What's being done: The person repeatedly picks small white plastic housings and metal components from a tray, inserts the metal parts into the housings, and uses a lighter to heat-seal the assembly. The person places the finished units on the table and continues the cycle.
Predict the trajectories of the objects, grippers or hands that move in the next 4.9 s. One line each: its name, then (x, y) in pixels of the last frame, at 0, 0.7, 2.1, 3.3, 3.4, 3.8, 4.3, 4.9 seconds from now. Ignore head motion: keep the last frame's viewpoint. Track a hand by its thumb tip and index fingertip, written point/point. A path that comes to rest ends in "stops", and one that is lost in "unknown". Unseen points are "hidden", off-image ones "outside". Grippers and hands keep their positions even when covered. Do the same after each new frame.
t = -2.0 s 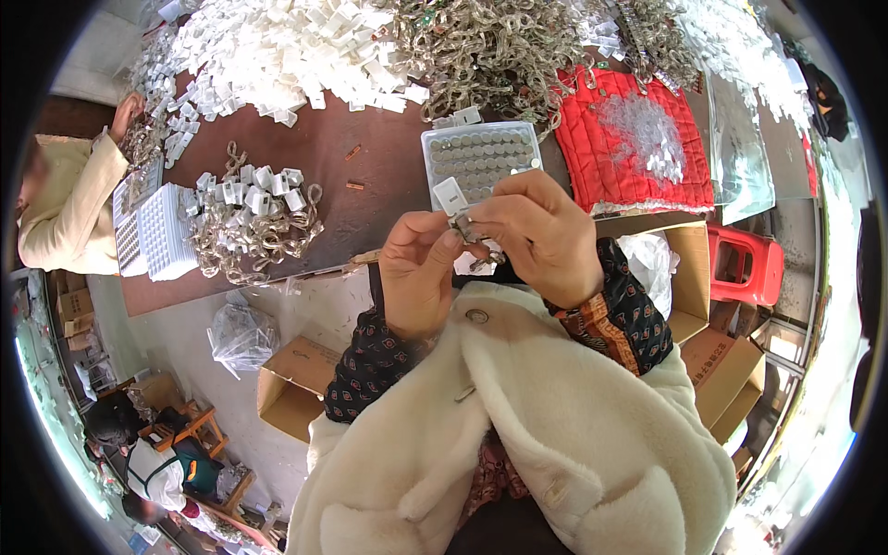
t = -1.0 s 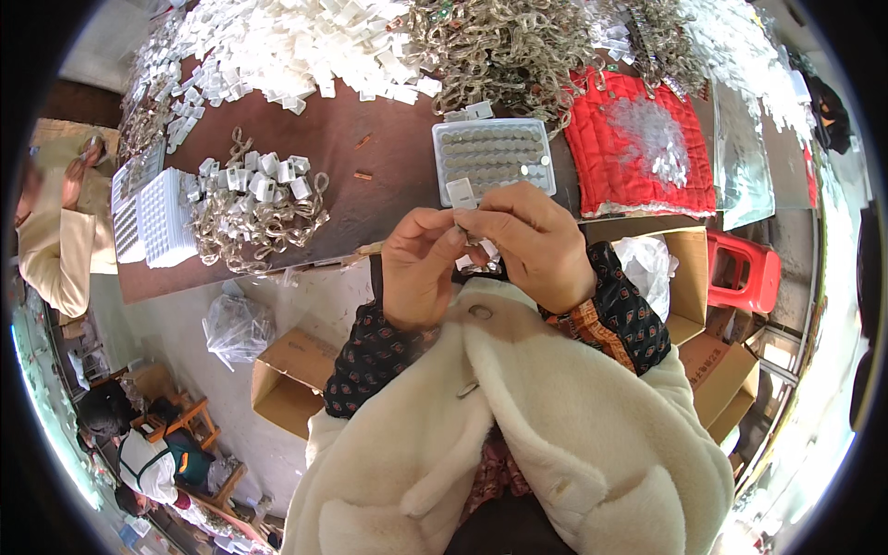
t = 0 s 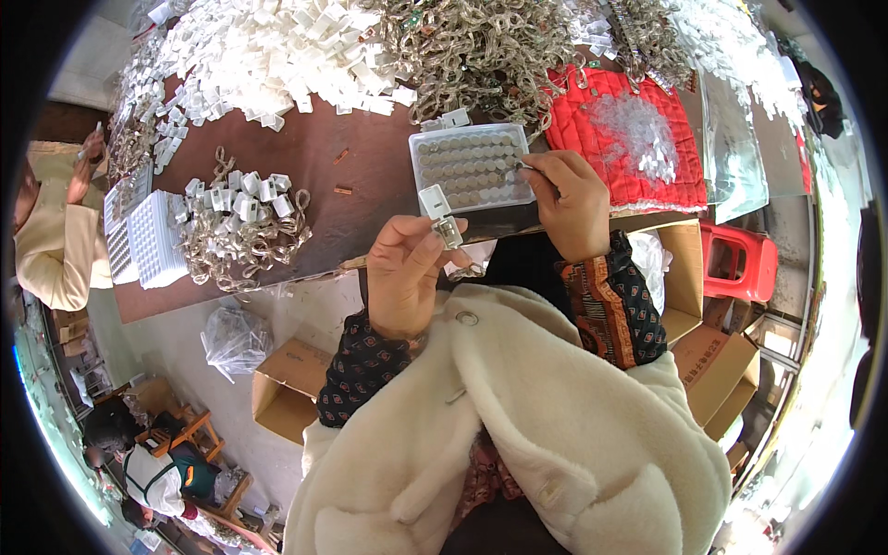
white plastic hinged housing: (441, 218) (439, 227) (466, 263) (481, 224) (488, 224) (471, 232) (457, 250) (223, 221)
coiled LED wire with circuit board: (466, 268) (463, 284) (486, 319) (482, 270) (496, 267) (478, 278) (466, 285) (230, 241)
left hand: (427, 239)/(431, 224) (418, 250)/(427, 236) (435, 266)/(467, 225) (463, 224)/(471, 212) (464, 228)/(474, 210) (445, 236)/(451, 218) (441, 254)/(438, 238) (234, 196)/(222, 184)
right hand: (532, 170)/(532, 160) (462, 247)/(456, 233) (487, 272)/(482, 281) (591, 170)/(592, 157) (560, 188)/(559, 177) (489, 227)/(482, 219) (477, 246)/(472, 237) (474, 118)/(491, 106)

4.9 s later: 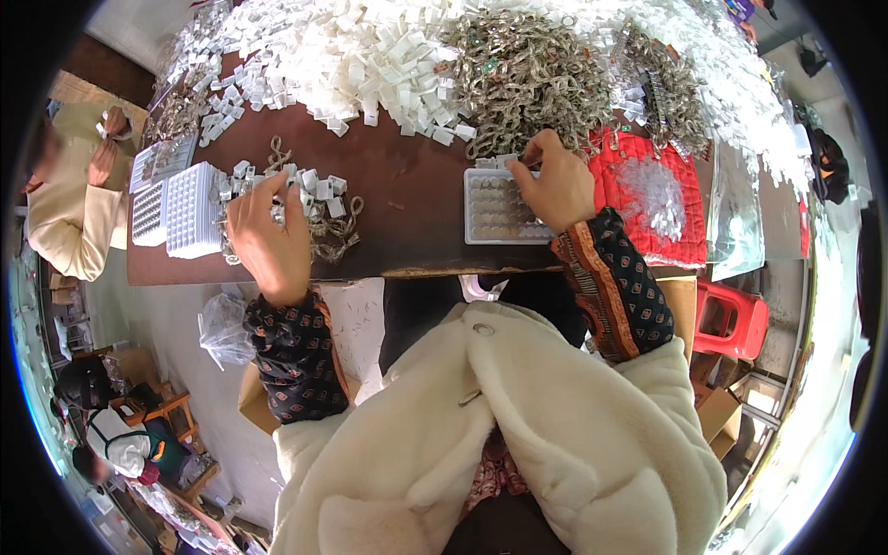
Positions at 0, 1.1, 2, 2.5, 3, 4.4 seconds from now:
white plastic hinged housing: (497, 162) (447, 216) (435, 223) (438, 235) (439, 245) (440, 231)
coiled LED wire with circuit board: hidden (496, 69) (468, 234) (475, 244) (478, 262) (479, 276)
left hand: (295, 187)/(285, 173) (434, 231)/(441, 220) (430, 245)/(439, 214) (443, 260)/(437, 233) (453, 268)/(435, 252) (435, 253)/(430, 240)
right hand: (519, 163)/(535, 154) (488, 71)/(490, 62) (465, 239)/(461, 217) (486, 247)/(485, 234) (481, 270)/(478, 252) (464, 272)/(479, 255)

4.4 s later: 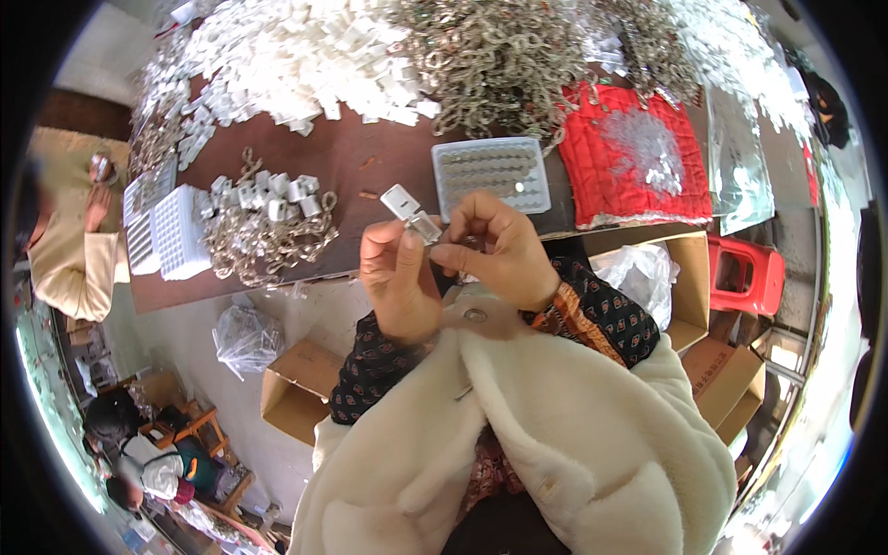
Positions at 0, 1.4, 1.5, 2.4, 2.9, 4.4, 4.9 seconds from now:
white plastic hinged housing: (412, 215) (454, 209) (456, 210) (443, 209) (452, 216) (464, 235) (480, 232)
coiled LED wire with circuit board: (455, 257) (483, 263) (484, 266) (479, 257) (476, 265) (490, 285) (491, 279)
left hand: (405, 239)/(399, 226) (443, 232)/(441, 215) (443, 232)/(443, 216) (428, 226)/(431, 215) (439, 237)/(440, 221) (438, 236)/(451, 229) (460, 234)/(467, 224)
right hand: (439, 254)/(452, 235) (483, 217)/(472, 209) (483, 216)/(471, 207) (505, 203)/(494, 195) (477, 225)/(467, 214) (541, 217)/(536, 193) (595, 162)/(594, 153)

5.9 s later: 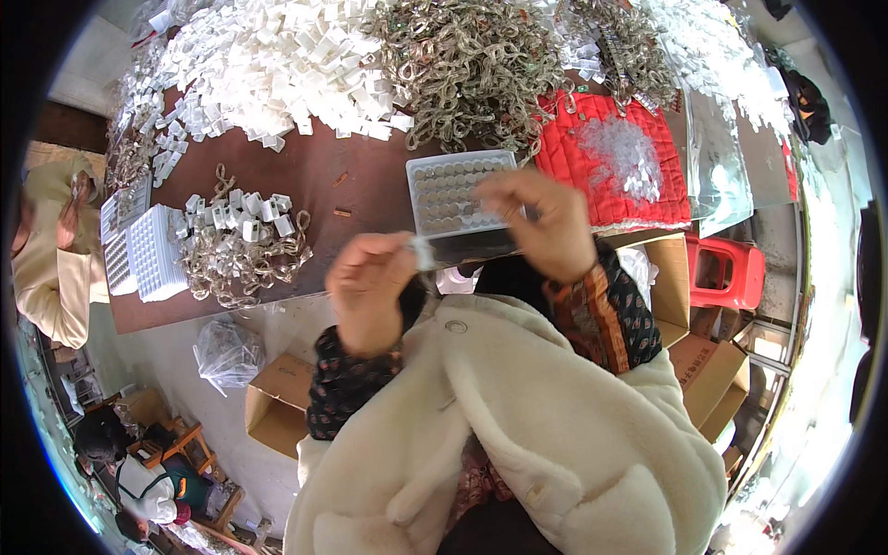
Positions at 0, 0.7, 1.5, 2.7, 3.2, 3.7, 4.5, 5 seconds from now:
white plastic hinged housing: hidden hidden (460, 191) (398, 213) (403, 235) (405, 238) (395, 238) (400, 248)
coiled LED wire with circuit board: hidden (579, 160) (497, 214) (492, 236) (492, 252) (492, 254) (483, 265) (488, 275)
left hand: (403, 256)/(397, 239) (451, 219)/(455, 208) (446, 202)/(449, 181) (402, 237)/(387, 215) (417, 261)/(396, 244) (416, 265)/(392, 253) (407, 263)/(385, 252) (411, 272)/(390, 262)
right hand: (493, 202)/(488, 195) (564, 157)/(568, 155) (478, 222)/(477, 177) (455, 230)/(449, 217) (446, 251)/(437, 237) (440, 271)/(434, 251) (430, 276)/(422, 254) (438, 275)/(426, 263)

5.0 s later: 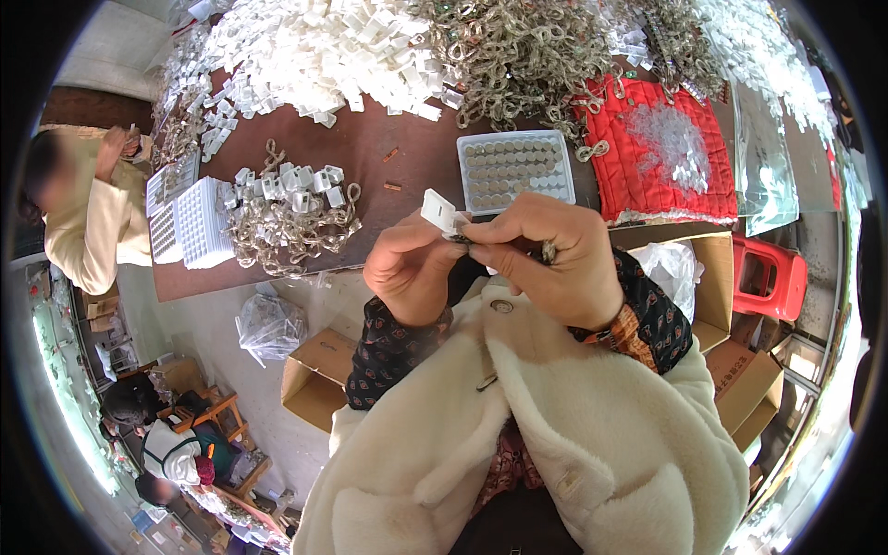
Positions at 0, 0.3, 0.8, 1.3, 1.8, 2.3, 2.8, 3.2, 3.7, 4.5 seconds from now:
white plastic hinged housing: (448, 219) (447, 204) (450, 205) (428, 215) (414, 249) (416, 261) (408, 227) (416, 220) (420, 216) (493, 272)
coiled LED wire with circuit board: (534, 250) (523, 244) (523, 245) (527, 242) (516, 249) (521, 271) (514, 251) (509, 230) (513, 224) (626, 218)
left hand: (458, 244)/(437, 232) (446, 234)/(440, 224) (451, 239)/(439, 222) (438, 244)/(416, 230) (438, 276)/(404, 241) (435, 283)/(398, 258) (417, 264)/(394, 242) (400, 252)/(407, 233) (406, 250)/(415, 228) (484, 279)/(491, 269)
right hand: (484, 247)/(473, 234) (479, 245)/(474, 221) (488, 243)/(485, 228) (492, 236)/(482, 217) (485, 245)/(471, 235) (472, 258)/(460, 249) (473, 250)/(466, 234) (466, 243)/(450, 232) (477, 233)/(461, 224) (606, 216)/(599, 201)

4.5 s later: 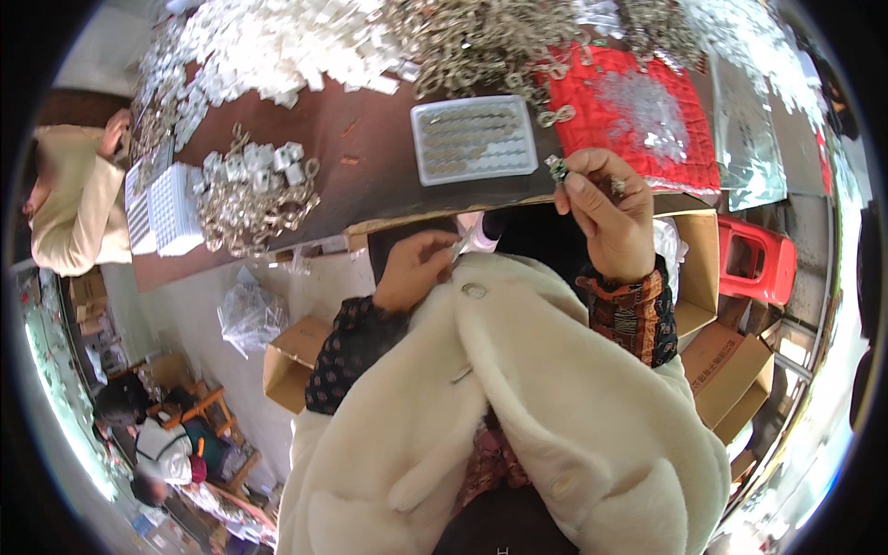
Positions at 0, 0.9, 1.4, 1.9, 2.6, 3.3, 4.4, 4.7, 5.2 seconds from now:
white plastic hinged housing: hidden hidden hidden (388, 99) (390, 170) (377, 182) (379, 177) (376, 178) (391, 180)
coiled LED wire with circuit board: (590, 179) (663, 221) (605, 188) (556, 160) (479, 165) (458, 192) (467, 201) (464, 207) (472, 199)
left hand: (450, 254)/(458, 245) (733, 118)/(718, 41) (356, 77)/(340, 78) (372, 112)/(370, 112) (402, 195)/(380, 169) (399, 203)/(376, 182) (399, 202)/(372, 197) (395, 203)/(368, 198) (405, 205)/(373, 193)
right hand: (567, 177)/(559, 163) (654, 210)/(654, 201) (593, 185)/(589, 175) (530, 157)/(526, 147) (438, 161)/(430, 148) (427, 192)/(416, 177) (429, 207)/(436, 187) (426, 206)/(434, 188) (435, 197)/(457, 180)

